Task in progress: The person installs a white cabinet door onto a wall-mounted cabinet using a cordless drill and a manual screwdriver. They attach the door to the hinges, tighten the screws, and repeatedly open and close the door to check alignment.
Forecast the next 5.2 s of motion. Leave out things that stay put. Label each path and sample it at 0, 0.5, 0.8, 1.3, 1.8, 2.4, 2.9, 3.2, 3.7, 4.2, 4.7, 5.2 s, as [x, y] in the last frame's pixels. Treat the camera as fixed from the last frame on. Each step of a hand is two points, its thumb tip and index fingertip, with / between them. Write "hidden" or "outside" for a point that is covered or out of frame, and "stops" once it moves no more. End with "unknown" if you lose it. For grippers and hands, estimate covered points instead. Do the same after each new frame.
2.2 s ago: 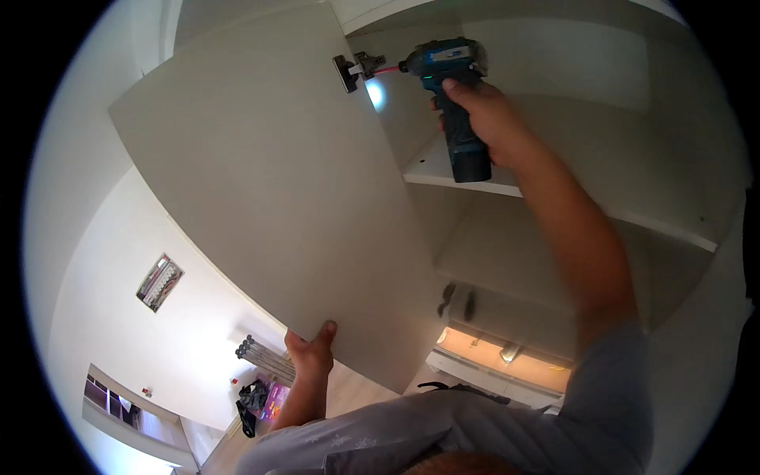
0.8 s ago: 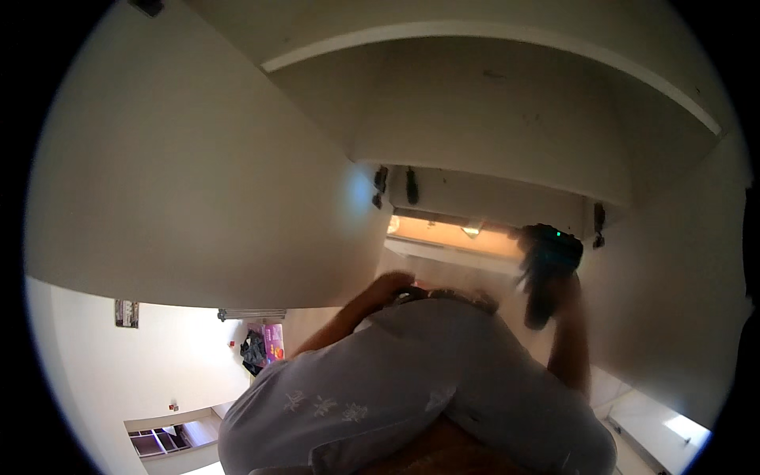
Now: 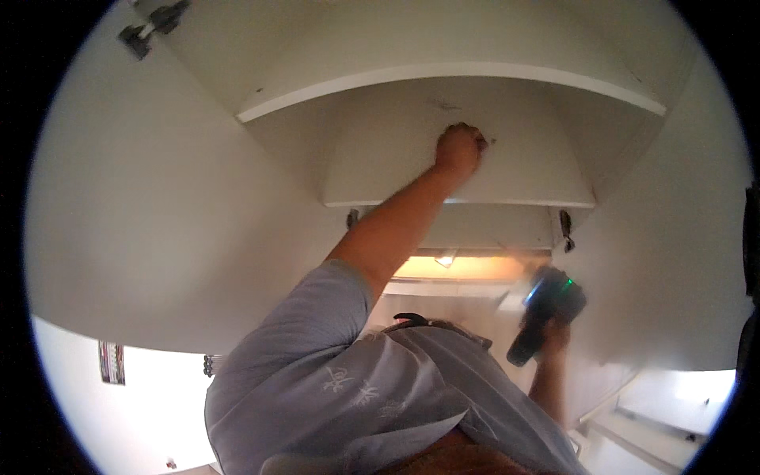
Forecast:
teal cordless drill: [546, 306] [541, 287] [543, 292] [512, 274] [497, 277] [466, 226] outside outside outside outside [480, 131] [545, 218]
white cabinet door: [166, 208] [166, 208] [166, 208] [166, 208] [166, 208] [166, 208] [135, 200] [137, 193] [135, 190] [134, 189] [149, 214] [187, 212]
left hand: [483, 147]/[478, 141] [478, 141]/[476, 140] [485, 167]/[483, 162] [437, 236]/[438, 233] [413, 257]/[416, 255] [388, 288]/[388, 261] [245, 321]/[199, 323] [245, 320]/[210, 319] [246, 326]/[208, 323] [243, 328]/[206, 319] [290, 343]/[283, 348] [379, 299]/[376, 281]
right hand: [550, 319]/[543, 296] [544, 295]/[535, 271] [546, 300]/[539, 279] [513, 283]/[500, 264] [498, 289]/[484, 265] [480, 247]/[452, 209] outside outside outside outside [500, 163]/[460, 115] [538, 220]/[536, 213]

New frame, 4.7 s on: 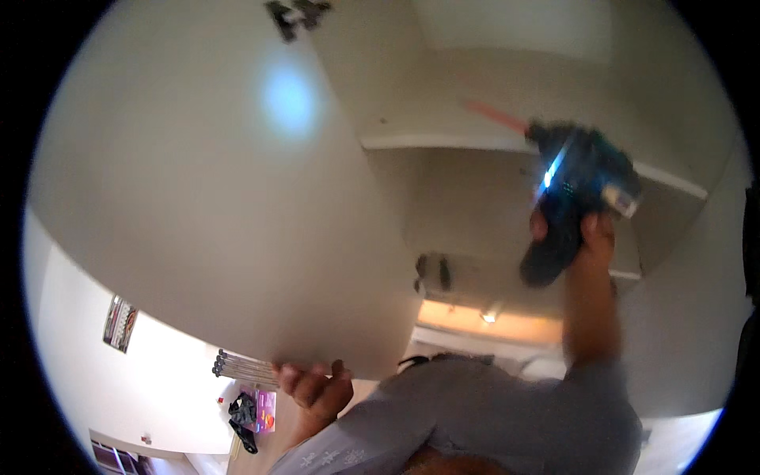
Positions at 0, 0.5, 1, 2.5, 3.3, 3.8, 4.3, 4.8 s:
teal cordless drill: [572, 190] [600, 281] [596, 264] [544, 310] [505, 325] [497, 320] [494, 318] [488, 326]
white cabinet door: [220, 196] [259, 209] [259, 209] [259, 209] [310, 305] [305, 299] [307, 301] [320, 296]
small dark screw: [566, 214] [566, 214] [561, 215] [485, 273] [459, 274] [445, 274] [444, 273] hidden
left hand: [342, 365]/[336, 368] [435, 339]/[436, 321] [475, 312]/[478, 301] [484, 391]/[489, 367] [357, 398]/[334, 374] [346, 398]/[351, 388] [337, 401]/[339, 387] [355, 392]/[358, 381]
right hand: [588, 219]/[554, 173] [591, 281]/[590, 276] [590, 262]/[585, 259] [550, 324]/[538, 310] [520, 295]/[509, 279] [489, 301]/[473, 293] [490, 297]/[476, 289] [482, 294]/[472, 285]

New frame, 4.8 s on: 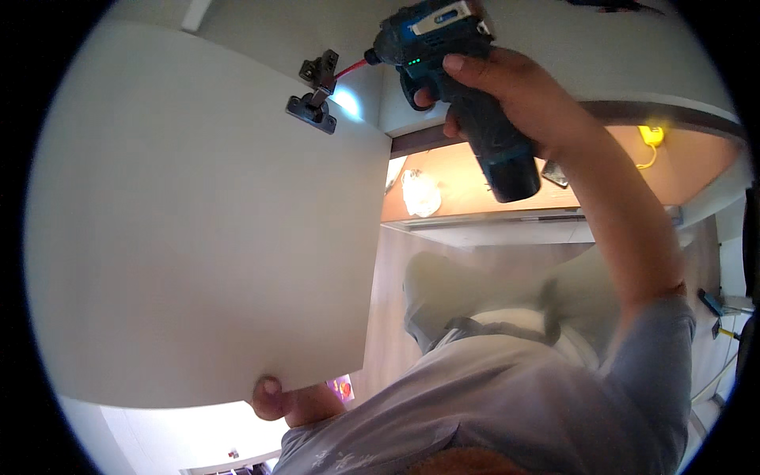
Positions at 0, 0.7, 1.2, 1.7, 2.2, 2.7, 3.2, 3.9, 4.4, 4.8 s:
teal cordless drill: [454, 77] [577, 98] stops
white cabinet door: [208, 226] [227, 185] outside hidden hidden hidden hidden outside outside [91, 206]
white cabinet door: hidden [140, 253] [140, 253] [140, 253] [140, 253] [157, 200] [169, 31] [288, 87] [288, 87] hidden
left hand: [263, 379]/[249, 360] [457, 357]/[455, 320] [547, 205]/[556, 151] [546, 222]/[551, 176] [330, 300]/[324, 292] [335, 305]/[304, 291] [418, 186]/[369, 148] [444, 290]/[439, 269] [482, 244]/[483, 220] [419, 281]/[464, 256]
right hand: [446, 63]/[432, 75] [599, 35]/outside [684, 77]/[648, 43] [625, 40]/[626, 35] [612, 68]/[615, 54] [610, 66]/[613, 60] [616, 74]/[619, 54] [615, 75]/[615, 58] [594, 179]/[608, 159] [548, 323]/[538, 310]

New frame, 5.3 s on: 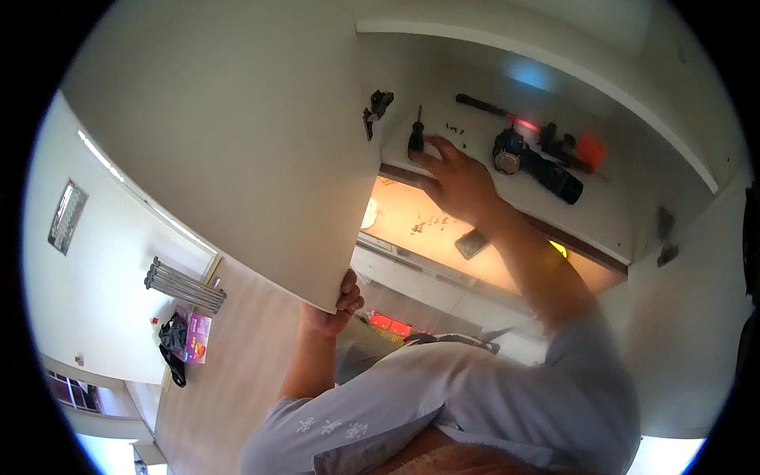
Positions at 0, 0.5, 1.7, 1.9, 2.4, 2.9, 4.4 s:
teal-handled screwdriver: [417, 135] [450, 138] [453, 122] [458, 123] [456, 119] [457, 121] hidden
white cabinet door: [232, 137] [238, 136] [233, 119] [233, 119] [233, 119] [233, 119] outside
left hand: [321, 272]/[344, 258] [276, 287]/[303, 263] [329, 279]/[339, 270] [352, 279]/[362, 272] [434, 240]/[441, 231] [369, 288]/[375, 281] [287, 254]/[277, 242]
right hand: [423, 183]/[420, 160] [465, 154]/[468, 140] [480, 143]/[477, 130] [486, 121]/[478, 129] [479, 136]/[479, 118] [484, 115]/[483, 123] unknown

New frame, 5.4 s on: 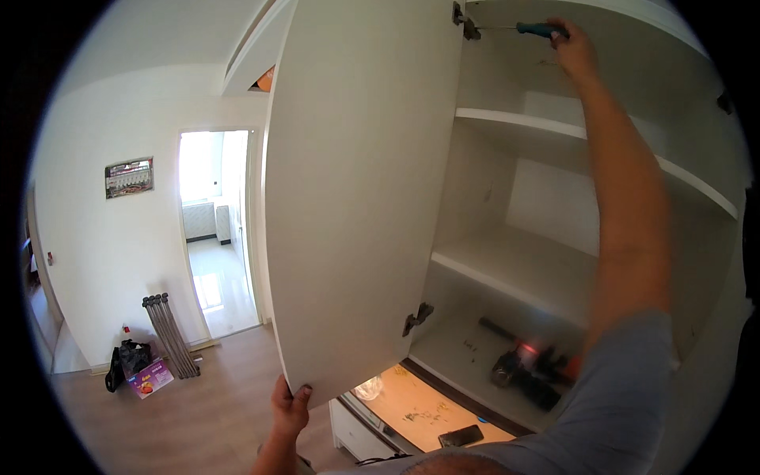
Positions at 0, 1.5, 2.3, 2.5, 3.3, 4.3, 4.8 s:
teal-handled screwdriver: [531, 28] [531, 17] [532, 19] [536, 22] [585, 31] [668, 133] [723, 276]
white cabinet door: [356, 190] [352, 208] [350, 208] [349, 210] [382, 202] [485, 175] [429, 233]
left hand: [308, 386]/[303, 373] [304, 391]/[298, 378] [302, 392]/[298, 378] [303, 391]/[298, 378] [348, 435]/[340, 406] [462, 416]/[482, 389] [341, 432]/[349, 421]
right hand: [552, 30]/[547, 18] [555, 2]/[554, 13] [555, 3]/[557, 16] [552, 11]/[563, 27] [608, 38]/[613, 46] [682, 138]/[694, 136] [699, 302]/[716, 295]

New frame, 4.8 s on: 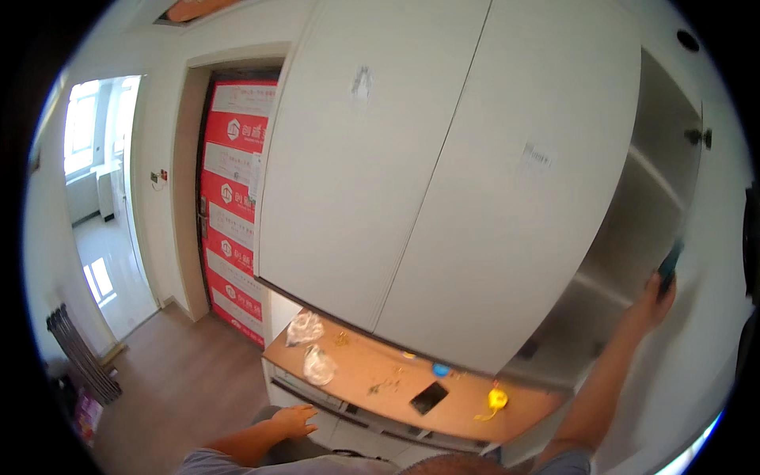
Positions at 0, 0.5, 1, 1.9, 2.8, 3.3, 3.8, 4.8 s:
teal-handled screwdriver: [670, 261] [548, 384] [527, 353] [521, 352] [554, 319] [531, 157] [537, 161] [558, 143]
right hand: [654, 275]/[662, 271] [527, 372]/[543, 364] [504, 355]/[512, 359] [497, 357]/[506, 358] [540, 323]/[550, 318] [546, 172]/[541, 143] [547, 176]/[541, 152] [559, 156]/[565, 141]

